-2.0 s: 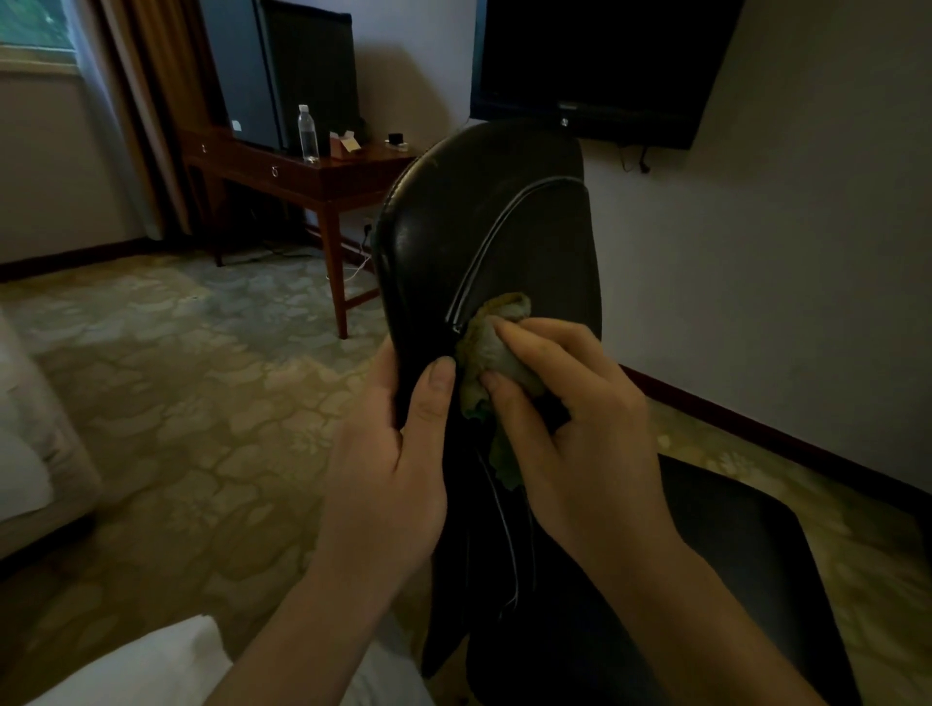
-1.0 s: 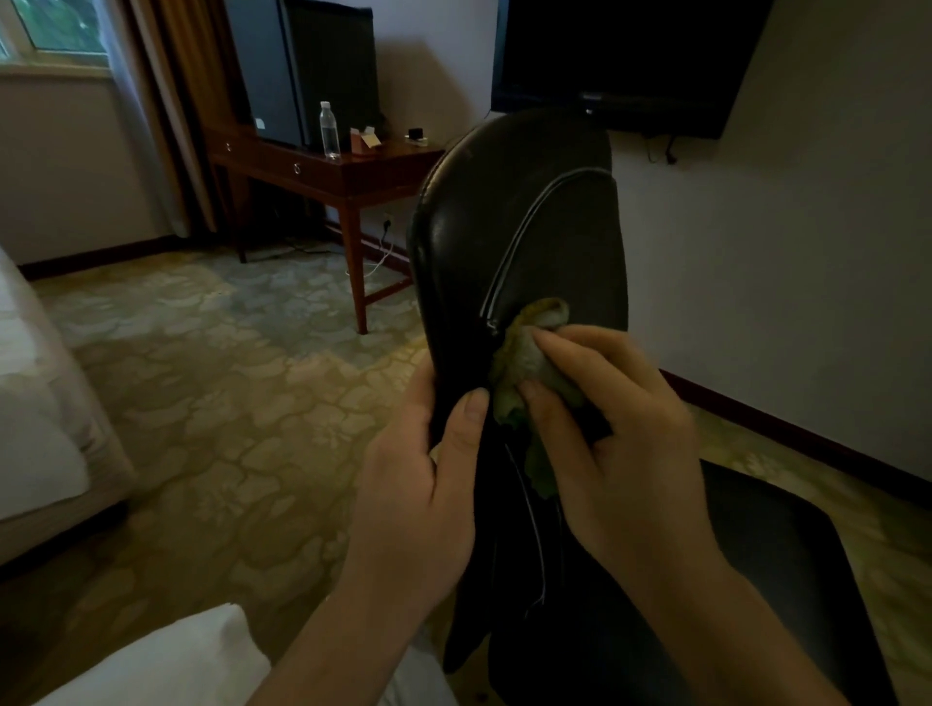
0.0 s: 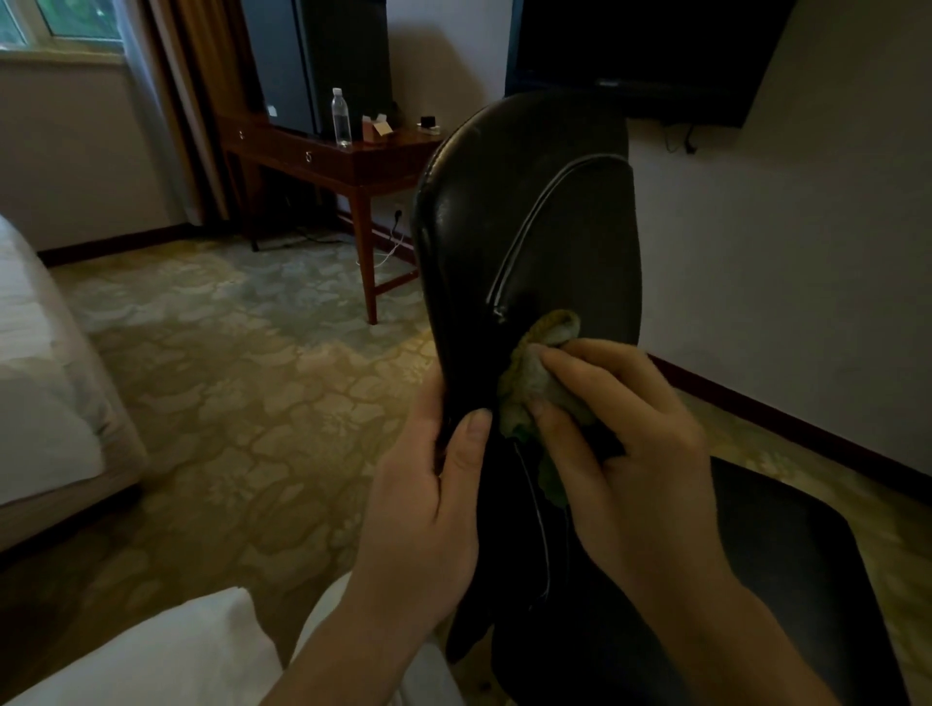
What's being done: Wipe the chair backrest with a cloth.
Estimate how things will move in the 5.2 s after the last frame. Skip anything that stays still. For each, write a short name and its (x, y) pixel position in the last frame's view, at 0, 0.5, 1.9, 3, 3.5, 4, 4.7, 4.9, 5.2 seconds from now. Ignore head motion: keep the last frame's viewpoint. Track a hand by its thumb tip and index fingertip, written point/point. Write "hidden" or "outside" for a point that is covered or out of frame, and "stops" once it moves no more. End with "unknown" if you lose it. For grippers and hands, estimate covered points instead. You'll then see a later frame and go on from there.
green cloth: (539, 381) (542, 408) (561, 442) (556, 453) (555, 453) (560, 459) (572, 491) (566, 480) (572, 493)
left hand: (480, 421)/(479, 350) (482, 436)/(468, 368) (482, 472)/(471, 420) (475, 479)/(467, 411) (477, 484)/(463, 412) (481, 485)/(476, 421) (483, 477)/(474, 417) (480, 480)/(476, 422) (483, 473)/(473, 414)
right hand: (543, 401)/(538, 347) (545, 420)/(540, 368) (561, 453)/(551, 407) (558, 470)/(553, 421) (560, 467)/(556, 422) (560, 469)/(556, 425) (573, 515)/(566, 461) (565, 495)/(564, 447) (573, 515)/(565, 464)

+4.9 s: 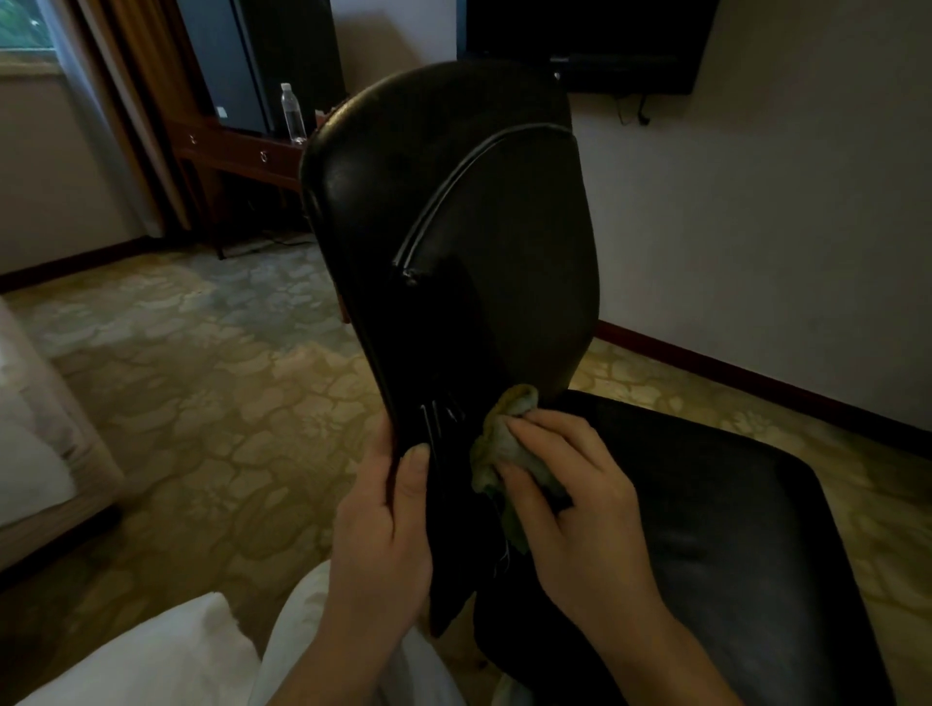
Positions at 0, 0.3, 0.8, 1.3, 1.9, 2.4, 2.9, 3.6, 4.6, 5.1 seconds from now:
green cloth: (505, 444) (514, 457) (505, 446) (505, 450) (518, 477) (519, 490) (518, 493) (504, 460) (510, 475) (505, 463)
left hand: (418, 452)/(413, 397) (420, 444)/(412, 389) (421, 453)/(412, 392) (422, 457)/(412, 398) (436, 490)/(430, 433) stops
right hand: (505, 459)/(502, 412) (515, 478)/(505, 430) (506, 471)/(502, 431) (507, 477)/(504, 433) (520, 497)/(516, 457) (518, 510)/(517, 470) (519, 514)/(518, 472) (505, 484)/(507, 440) (516, 498)/(512, 456) (506, 486)/(508, 446)

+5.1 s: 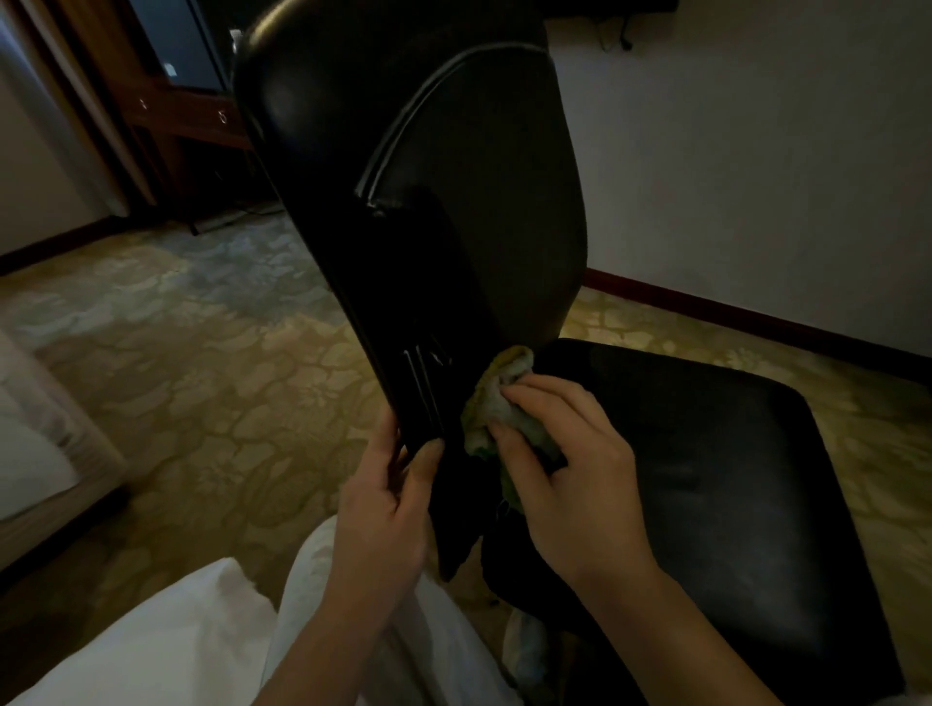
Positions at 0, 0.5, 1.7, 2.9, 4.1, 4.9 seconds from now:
green cloth: (498, 405) (513, 428) (528, 476) (539, 478) (533, 485) (510, 543)
left hand: (433, 444)/(416, 388) (432, 479)/(428, 433) (433, 479)/(424, 435) (431, 479)/(420, 434) (435, 480)/(428, 435) (434, 482)/(427, 438)
right hand: (500, 427)/(500, 387) (514, 453)/(516, 416) (528, 501)/(525, 469) (546, 499)/(533, 469) (539, 514)/(532, 480) (522, 572)/(508, 538)

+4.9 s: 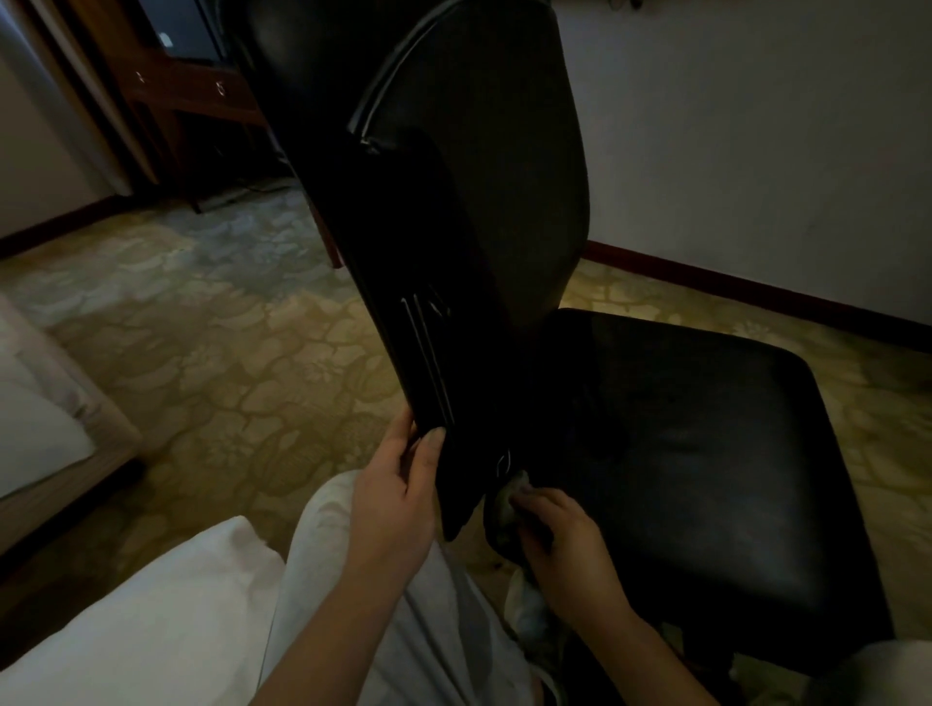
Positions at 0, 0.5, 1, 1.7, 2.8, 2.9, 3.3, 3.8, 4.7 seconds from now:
green cloth: (510, 499) (563, 467) (494, 363) (458, 327) (443, 306) (436, 298) (455, 329) (474, 358) (493, 391)
black leather swivel chair: (501, 274) (501, 277) (479, 284) (472, 272) (482, 276) (483, 277) (481, 274) stops
left hand: (433, 435)/(427, 394) (434, 427)/(436, 395) (397, 343)/(414, 314) (395, 343)/(411, 312) (395, 349)/(413, 315) stops
right hand: (521, 526)/(508, 495) (575, 493)/(564, 455) (513, 400)/(500, 334) (468, 354)/(464, 314) (459, 330)/(450, 293) (454, 319)/(445, 281) (473, 354)/(461, 314) (489, 380)/(479, 349) (503, 419)/(494, 380)

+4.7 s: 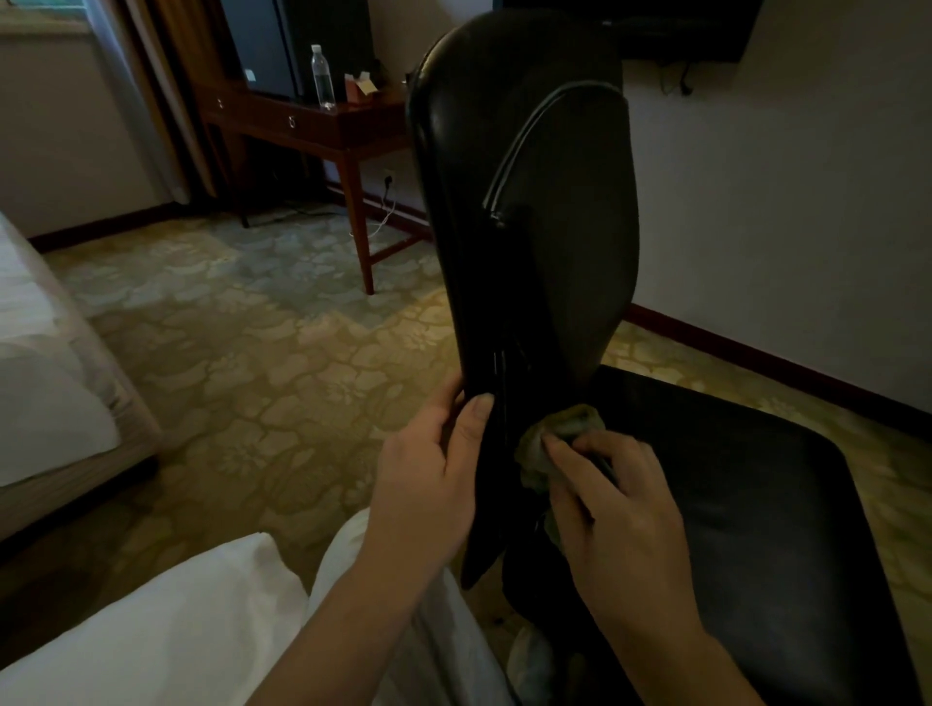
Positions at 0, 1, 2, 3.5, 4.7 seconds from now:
green cloth: (553, 444) (558, 455) (564, 475) (568, 490) (564, 498)
left hand: (480, 400)/(487, 361) (482, 402)/(488, 365) (487, 416)/(494, 377) (492, 451)/(499, 416) (493, 477)/(497, 450)
right hand: (560, 473)/(556, 434) (564, 481)/(560, 441) (571, 496)/(569, 460) (569, 511)/(568, 482) (569, 520)/(570, 491)

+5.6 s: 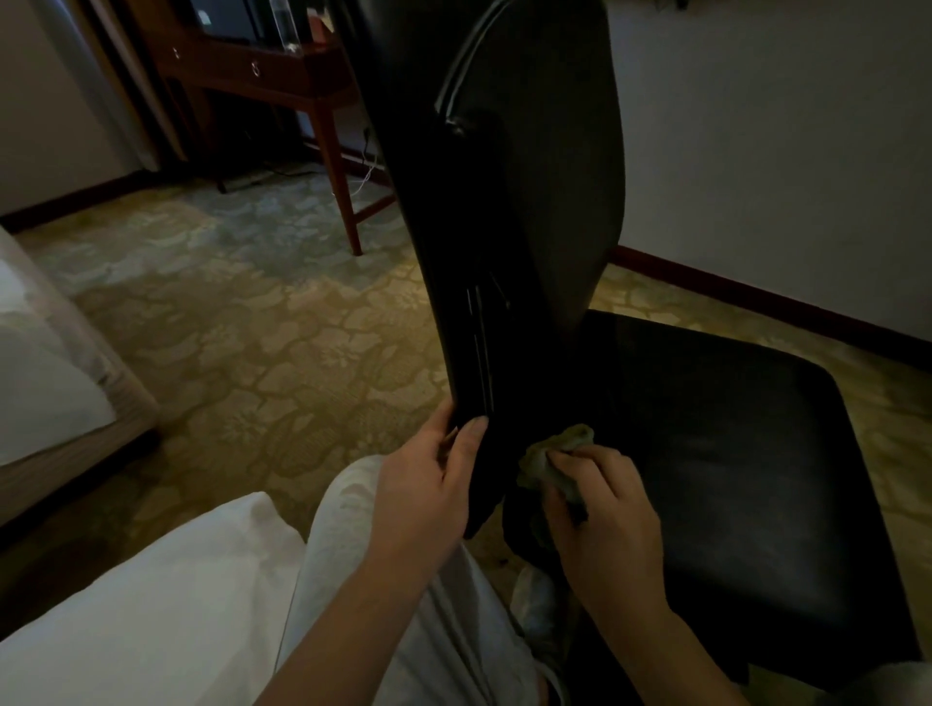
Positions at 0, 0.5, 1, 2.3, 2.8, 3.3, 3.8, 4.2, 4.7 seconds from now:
green cloth: (550, 459) (550, 459) (550, 460) (542, 497) (542, 503) (538, 485) (542, 475) (541, 506) (532, 512)
left hand: (477, 421)/(478, 392) (474, 420)/(479, 395) (475, 421)/(478, 391) (474, 424)/(476, 392) (474, 423)/(479, 395) (474, 420)/(478, 392) (474, 422)/(483, 398) (473, 422)/(483, 403) (474, 422)/(482, 413)
right hand: (549, 489)/(553, 457) (545, 489)/(553, 460) (548, 490)/(553, 464) (533, 533)/(537, 510) (530, 535)/(534, 509) (530, 517)/(534, 493) (537, 508)/(544, 477) (539, 537)/(543, 503) (528, 541)/(532, 511)

